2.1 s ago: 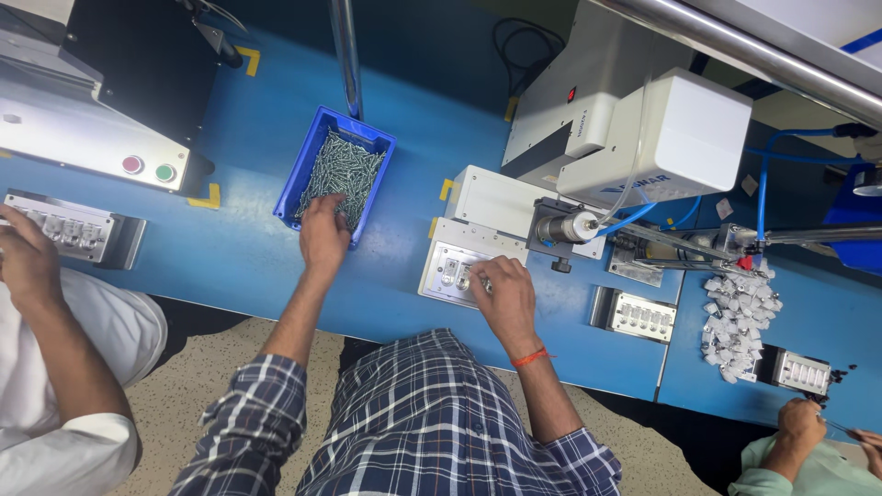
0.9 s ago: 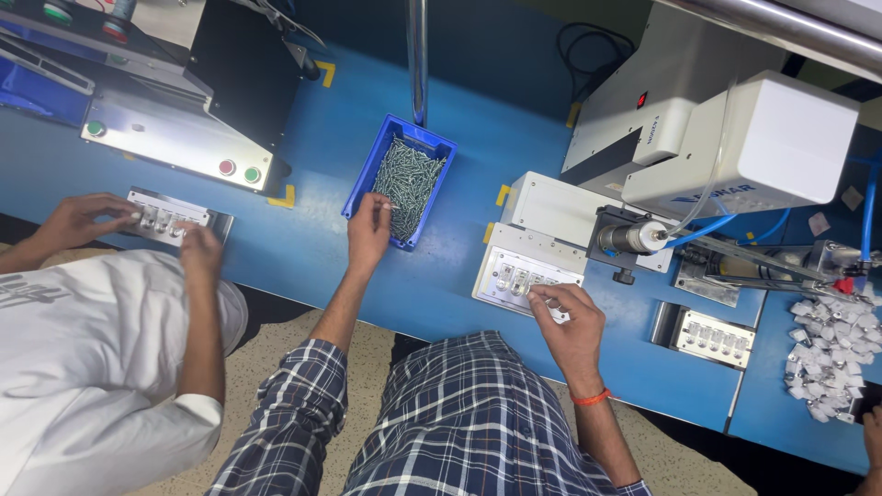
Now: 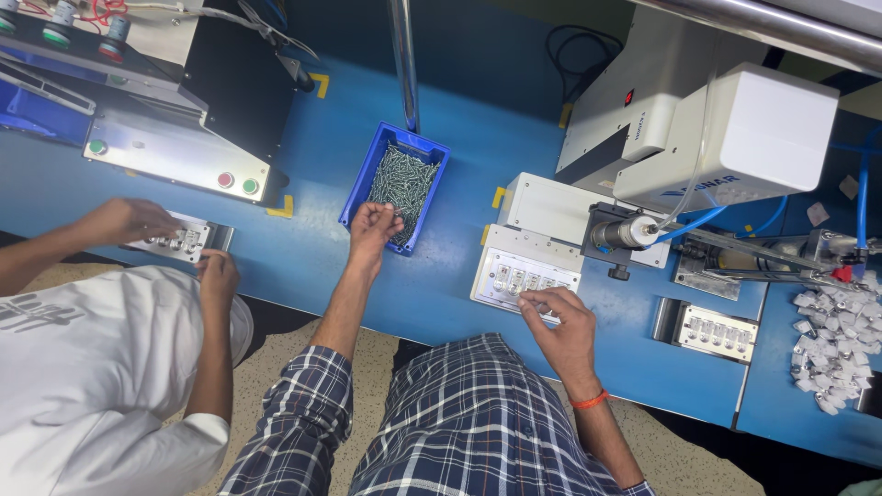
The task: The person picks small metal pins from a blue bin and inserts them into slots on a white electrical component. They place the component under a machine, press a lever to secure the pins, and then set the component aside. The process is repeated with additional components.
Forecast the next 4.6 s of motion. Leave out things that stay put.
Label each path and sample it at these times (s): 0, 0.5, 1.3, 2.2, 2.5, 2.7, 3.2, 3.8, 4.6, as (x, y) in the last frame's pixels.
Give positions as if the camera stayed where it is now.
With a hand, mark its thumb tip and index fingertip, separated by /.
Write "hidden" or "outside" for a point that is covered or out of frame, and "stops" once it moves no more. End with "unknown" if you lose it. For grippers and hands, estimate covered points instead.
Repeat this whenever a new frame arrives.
white five-slot tray: (522, 282) (522, 282) (522, 282) (522, 282) (522, 282) (522, 279) (411, 225) (380, 207) (380, 207)
white five-slot tray: (717, 333) (717, 333) (717, 333) (717, 333) (717, 333) (717, 333) (717, 333) (717, 333) (666, 323)
bunch of small metal pins: (382, 215) (383, 217) (503, 313) hidden hidden hidden hidden hidden hidden
left hand: (391, 198)/(389, 203) (379, 195)/(385, 207) (506, 306)/(509, 312) (451, 299)/(453, 305) (447, 306)/(448, 310) (439, 306)/(443, 307) (436, 301)/(438, 299) (422, 295)/(431, 298) (401, 304)/(397, 299)
right hand: (521, 304)/(524, 295) (520, 306)/(522, 297) (508, 321)/(512, 312) (516, 279)/(517, 275) (516, 277)/(525, 270) (528, 309)/(539, 257) (428, 250)/(438, 200) (436, 301)/(431, 283) (647, 343)/(653, 288)

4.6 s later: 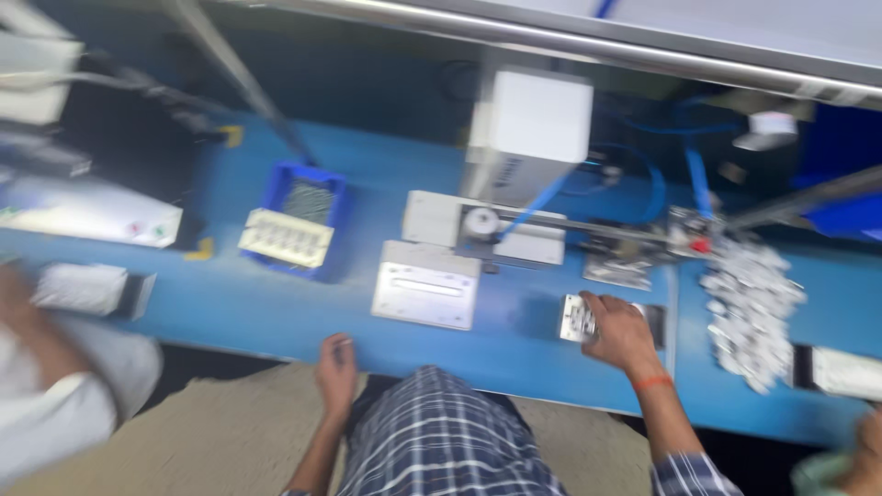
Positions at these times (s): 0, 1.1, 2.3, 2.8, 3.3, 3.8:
white five-slot tray: (593, 320) (439, 295) stops
white five-slot tray: (80, 289) (80, 289) (336, 322) (367, 327) (627, 369) (642, 370)
left hand: (346, 337)/(343, 332) (408, 351)/(392, 301) (371, 331)/(322, 308) (338, 327)/(299, 308) (305, 295)/(304, 280) (316, 254)/(317, 230)
right hand: (587, 344)/(584, 290) (513, 261)/(528, 237) (411, 360)/(401, 328) (396, 351)/(397, 330) (648, 385)/(650, 367) (574, 379)/(546, 405)

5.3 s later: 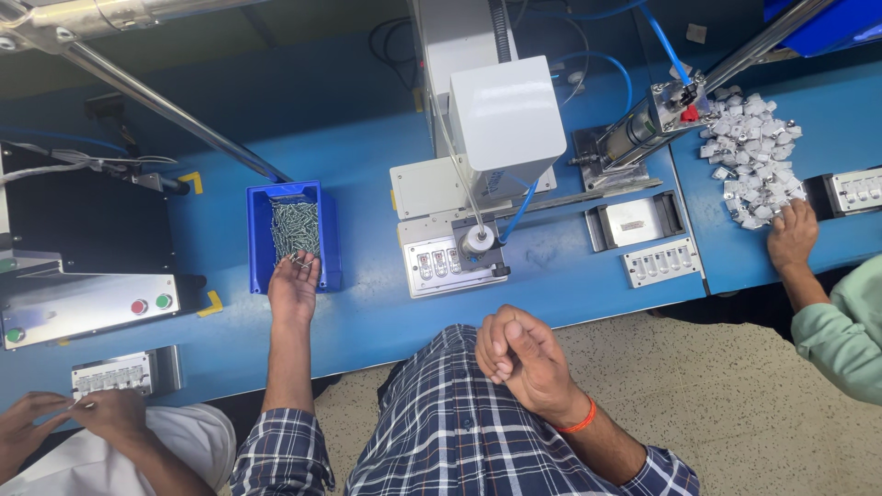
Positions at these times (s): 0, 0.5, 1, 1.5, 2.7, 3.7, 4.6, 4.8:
bunch of small metal pins: (299, 263) (344, 278) (451, 306) (408, 327) (453, 308) (456, 305) (482, 309) (480, 299)
left hand: (285, 253)/(290, 250) (334, 262)/(339, 260) (449, 298)/(456, 308) (411, 314)/(417, 303) (459, 311)/(471, 288) (463, 305)/(474, 307) (486, 308)/(492, 293) (478, 296)/(490, 289)
right hand: (517, 324)/(504, 354) (472, 317)/(470, 318) (461, 316)/(459, 303) (509, 252)/(510, 243) (466, 315)/(461, 302) (518, 256)/(517, 248) (494, 317)/(490, 302) (517, 282)/(517, 273)

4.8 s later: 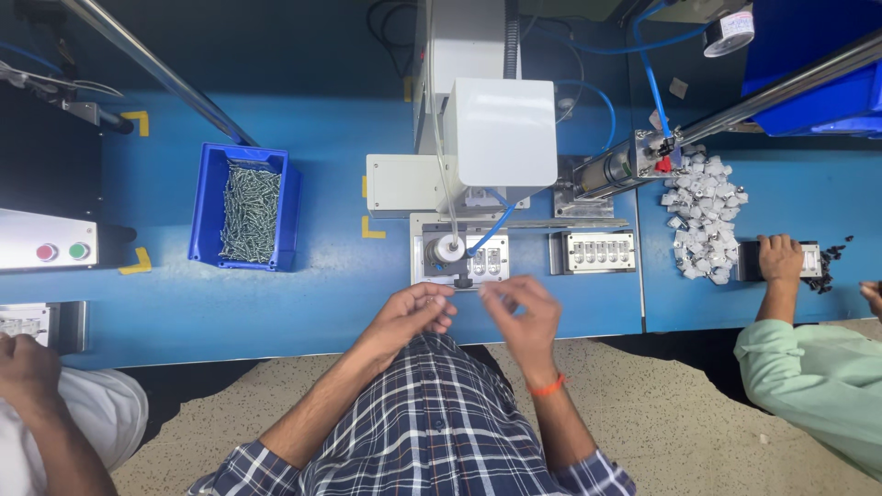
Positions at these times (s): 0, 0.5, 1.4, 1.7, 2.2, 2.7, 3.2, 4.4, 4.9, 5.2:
bunch of small metal pins: (441, 303) (393, 308) (387, 304) (376, 306) (372, 308) (377, 305) (379, 307) (407, 306) (369, 304) (376, 306)
left hand: (440, 300)/(452, 295) (397, 308)/(411, 298) (390, 305)/(399, 295) (386, 305)/(392, 294) (380, 304)/(388, 293) (382, 303)/(391, 290) (385, 304)/(392, 292) (409, 311)/(409, 276) (368, 298)/(370, 277) (381, 301)/(383, 276)
right hand: (481, 293)/(483, 284) (475, 264)/(478, 257) (463, 259)/(470, 251) (434, 258)/(436, 250) (430, 259)/(431, 252) (428, 262)/(429, 245) (444, 257)/(444, 251) (418, 307)/(416, 299) (417, 261)/(417, 253) (411, 264)/(407, 252)

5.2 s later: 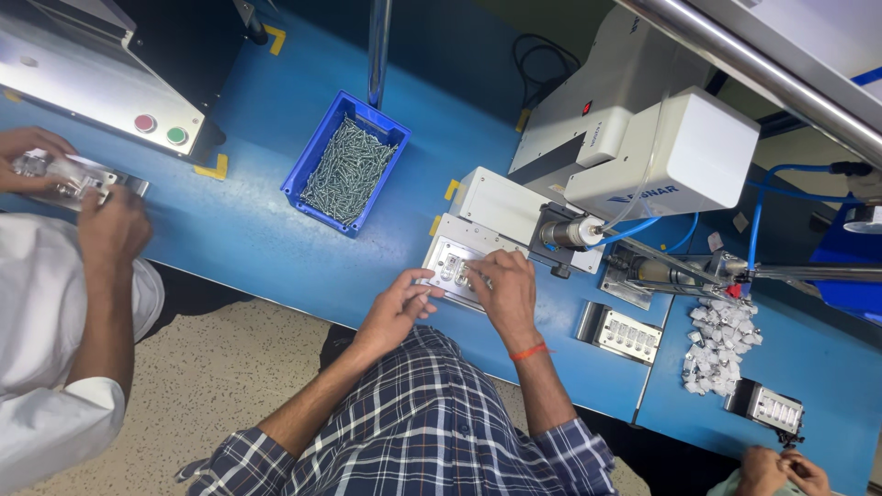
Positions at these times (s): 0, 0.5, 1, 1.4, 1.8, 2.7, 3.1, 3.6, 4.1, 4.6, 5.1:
white five-slot tray: (474, 274) (474, 274) (474, 274) (474, 274) (470, 270) (334, 182) (67, 174) stops
white five-slot tray: (628, 336) (628, 336) (628, 336) (628, 336) (628, 336) (628, 336) (628, 336) (609, 327) (470, 277) stops
bunch of small metal pins: (415, 300) (445, 302) hidden hidden hidden hidden hidden hidden hidden hidden hidden
left hand: (422, 297)/(431, 275) (443, 301)/(456, 271) (423, 292)/(432, 267) (416, 290)/(420, 267) (415, 297)/(417, 275) (327, 172)/(328, 160) (325, 200)/(297, 196) (393, 318)/(395, 300) (396, 295)/(381, 250) (390, 312)/(398, 264) (374, 315)/(357, 260)
right hand: (467, 277)/(468, 264) (454, 308)/(454, 296) (466, 269)/(470, 263) (455, 268)/(467, 256) (475, 304)/(482, 250) (446, 337)/(446, 317) (541, 350)/(551, 331) (604, 335)/(607, 303) (443, 297)/(460, 252) (454, 306)/(485, 247) (570, 165)/(592, 139)

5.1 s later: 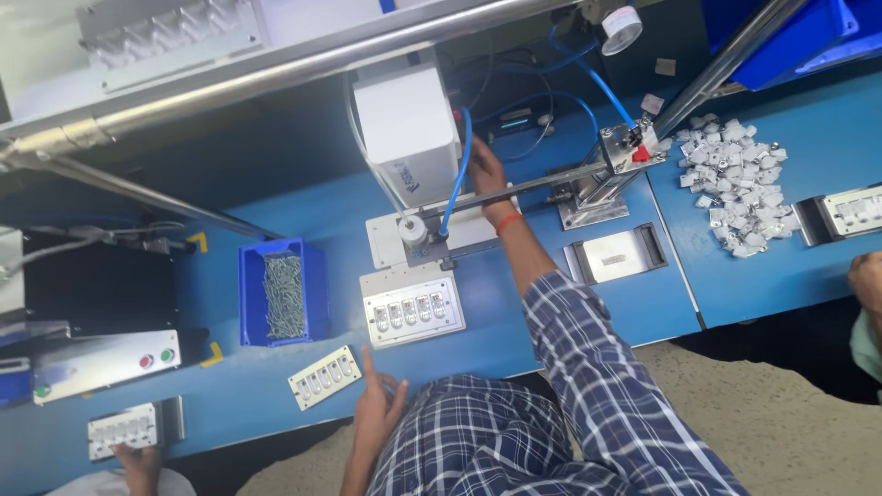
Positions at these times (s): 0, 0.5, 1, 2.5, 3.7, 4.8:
white five-slot tray: (324, 378) (323, 373) (458, 340) (655, 301) stops
bunch of small metal pins: hidden hidden hidden (296, 288) (304, 312) (438, 349)
left hand: (402, 384)/(361, 349) (320, 368)/(281, 381) (449, 350)/(445, 335) (305, 275)/(293, 269) (284, 291)/(309, 280) (441, 363)/(449, 355)
right hand: (459, 155)/(457, 123) (505, 291)/(501, 284) (485, 353)/(477, 317) (551, 331)/(569, 303) (555, 331)/(576, 302) (439, 356)/(439, 339)

